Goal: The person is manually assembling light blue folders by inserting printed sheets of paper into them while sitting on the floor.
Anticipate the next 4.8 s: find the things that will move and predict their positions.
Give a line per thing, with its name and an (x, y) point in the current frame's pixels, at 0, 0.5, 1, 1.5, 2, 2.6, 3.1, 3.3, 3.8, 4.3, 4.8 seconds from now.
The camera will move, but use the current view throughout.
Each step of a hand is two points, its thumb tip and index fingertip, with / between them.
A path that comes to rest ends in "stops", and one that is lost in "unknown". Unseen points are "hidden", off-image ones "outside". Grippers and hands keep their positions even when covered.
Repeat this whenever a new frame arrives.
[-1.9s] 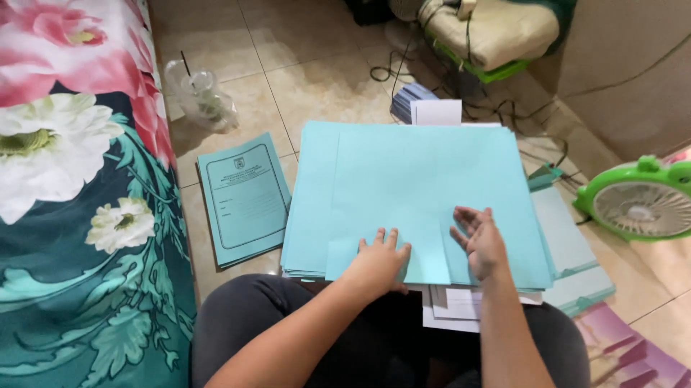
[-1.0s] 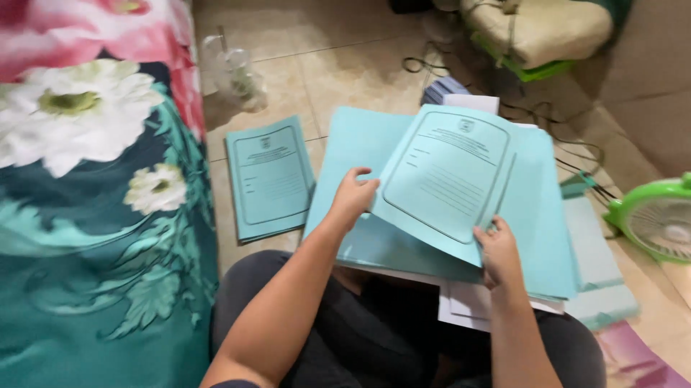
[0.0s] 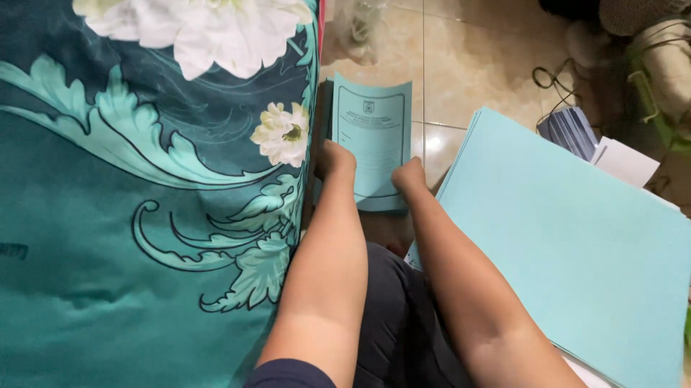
light blue printed folder: (369, 142) (362, 145) (369, 152) (367, 161) stops
light blue printed folder: (556, 248) (556, 248) (556, 248) (556, 248) (556, 248) (556, 248) (553, 265) (552, 266) (553, 266) (540, 256) (516, 230)
left hand: (340, 153)/(335, 151) (339, 181)/(309, 168) (357, 155)/(343, 141) (497, 242)/(504, 228) (572, 377)/(597, 345) (577, 384)/(589, 342) (578, 385)/(588, 342) (576, 384)/(586, 342) (601, 380)/(607, 352) (584, 336)/(597, 334) (563, 328)/(578, 322)
right hand: (399, 174)/(414, 162) (407, 199)/(401, 189) (431, 131)/(424, 132) outside (665, 379)/(667, 379) outside/(667, 386) outside outside (666, 386)/(663, 382) (657, 378)/(676, 356) (616, 359)/(626, 327)

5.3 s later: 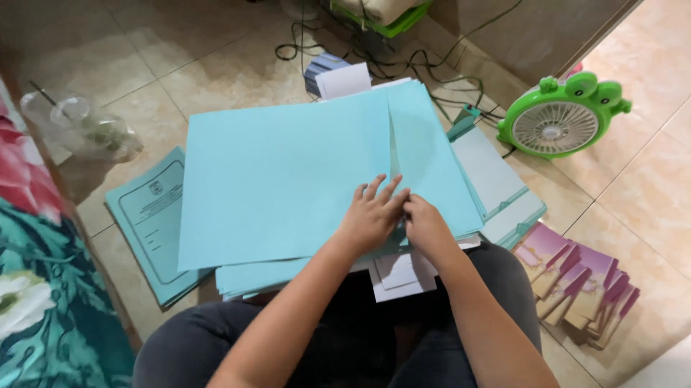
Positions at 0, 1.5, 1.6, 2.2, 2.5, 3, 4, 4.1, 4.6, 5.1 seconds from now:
light blue printed folder: (292, 181) (288, 178) (290, 176) (293, 184) (296, 178) (295, 183) (331, 183) (324, 186) (315, 200) (320, 190)
left hand: (401, 214)/(407, 188) (377, 198)/(365, 174) (376, 198)/(366, 174) (363, 197)/(361, 172) (363, 198)/(364, 170) (367, 205)/(368, 180) (304, 183)/(303, 178) (284, 196)/(281, 193) (265, 211)/(244, 184) (291, 203)/(274, 179)
right hand: (408, 216)/(398, 213) (393, 222)/(397, 195) (392, 209)/(397, 182) (372, 139)/(379, 117) (385, 219)/(398, 192) (408, 208)/(417, 191) (425, 221)/(415, 202) (419, 215)/(411, 204) (359, 247)/(361, 214) (336, 158)/(345, 134)

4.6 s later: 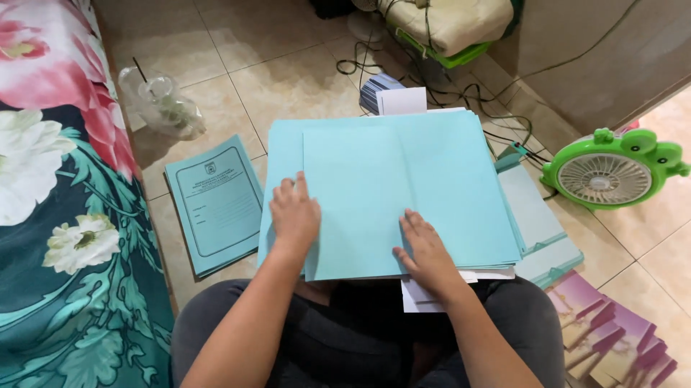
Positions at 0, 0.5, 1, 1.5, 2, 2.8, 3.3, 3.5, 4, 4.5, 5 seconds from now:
light blue printed folder: (356, 202) (350, 192) (349, 191) (348, 194) (347, 192) (350, 191) (353, 191) (354, 194) (350, 196) (357, 197) (333, 168)
left hand: (313, 203)/(300, 176) (338, 199)/(326, 176) (338, 196)/(325, 173) (340, 198)/(327, 175) (336, 199)/(324, 176) (338, 199)/(326, 177) (340, 200)/(328, 177) (341, 200)/(328, 176) (339, 202)/(326, 178) (340, 201)/(327, 179) (347, 205)/(356, 202)
right hand: (396, 248)/(401, 218) (382, 166)/(393, 146) (382, 177)/(392, 155) (389, 213)/(400, 188) (373, 146)/(386, 125) (381, 193)/(395, 168) (379, 166)/(392, 144) (383, 211)/(399, 184) (397, 214)/(412, 200) (404, 218)/(418, 218) (353, 264)/(356, 252)

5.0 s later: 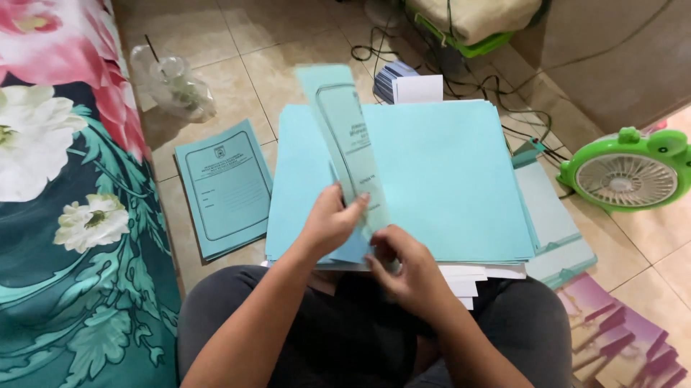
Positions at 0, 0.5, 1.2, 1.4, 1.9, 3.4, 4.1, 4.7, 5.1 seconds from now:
light blue printed folder: (348, 162) (361, 183) (298, 141) (209, 129) (226, 178) (228, 189) stops
left hand: (359, 200)/(368, 197) (329, 185)/(321, 175) (249, 167)/(247, 156) (172, 173)/(165, 164) (186, 201)/(197, 201) (284, 159)/(286, 142) (429, 268)/(423, 228) (428, 263)/(424, 232) (430, 260)/(424, 228)
right hand: (363, 259)/(367, 248) (416, 216)/(417, 212) (356, 179)/(355, 167) (279, 162)/(274, 149) (276, 183)/(281, 173) (470, 187)/(461, 178) (519, 218)/(529, 217) (540, 217)/(537, 221) (541, 229)/(534, 229)

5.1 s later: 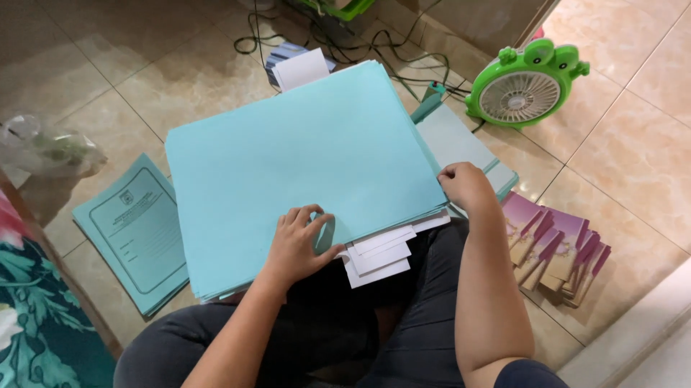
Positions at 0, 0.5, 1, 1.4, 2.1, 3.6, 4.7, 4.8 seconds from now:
light blue printed folder: (302, 176) (299, 177) (285, 187) (273, 183) (260, 181) (272, 181) (270, 187) (269, 191)
left hand: (344, 247)/(330, 217) (331, 232)/(327, 217) (320, 229)/(321, 221) (329, 237)/(326, 216) (369, 170)/(356, 141) (348, 158)/(330, 138) (345, 164)/(332, 143) (341, 166)/(329, 146)
right hand: (445, 178)/(441, 179) (422, 182)/(433, 171) (400, 185)/(399, 171) (389, 203)/(387, 173) (385, 198)/(375, 170) (367, 162)/(364, 135) (372, 191)/(390, 181) (375, 186)/(392, 173)

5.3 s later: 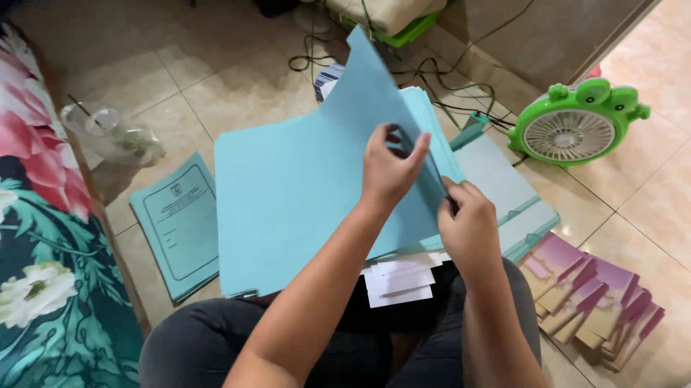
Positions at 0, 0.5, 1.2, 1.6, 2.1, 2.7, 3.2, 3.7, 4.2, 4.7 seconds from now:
light blue printed folder: (362, 167) (321, 194) (305, 197) (313, 194) (307, 193) (306, 195) (306, 193) (298, 196) (312, 191) (309, 150)
left hand: (428, 138)/(398, 128) (275, 195)/(278, 189) (285, 208)/(268, 188) (280, 208)/(265, 188) (283, 205)/(267, 185) (281, 206)/(268, 186) (319, 231)/(304, 201) (333, 273)/(331, 237) (285, 210)/(299, 220) (264, 201)/(263, 192)
right hand: (450, 201)/(439, 182) (400, 209)/(400, 196) (336, 220)/(349, 191) (330, 141)/(338, 118) (342, 219)/(349, 190) (349, 228)/(374, 220) (357, 211)/(370, 210) (383, 196)/(377, 203) (370, 207)/(375, 209) (353, 211)/(369, 196)

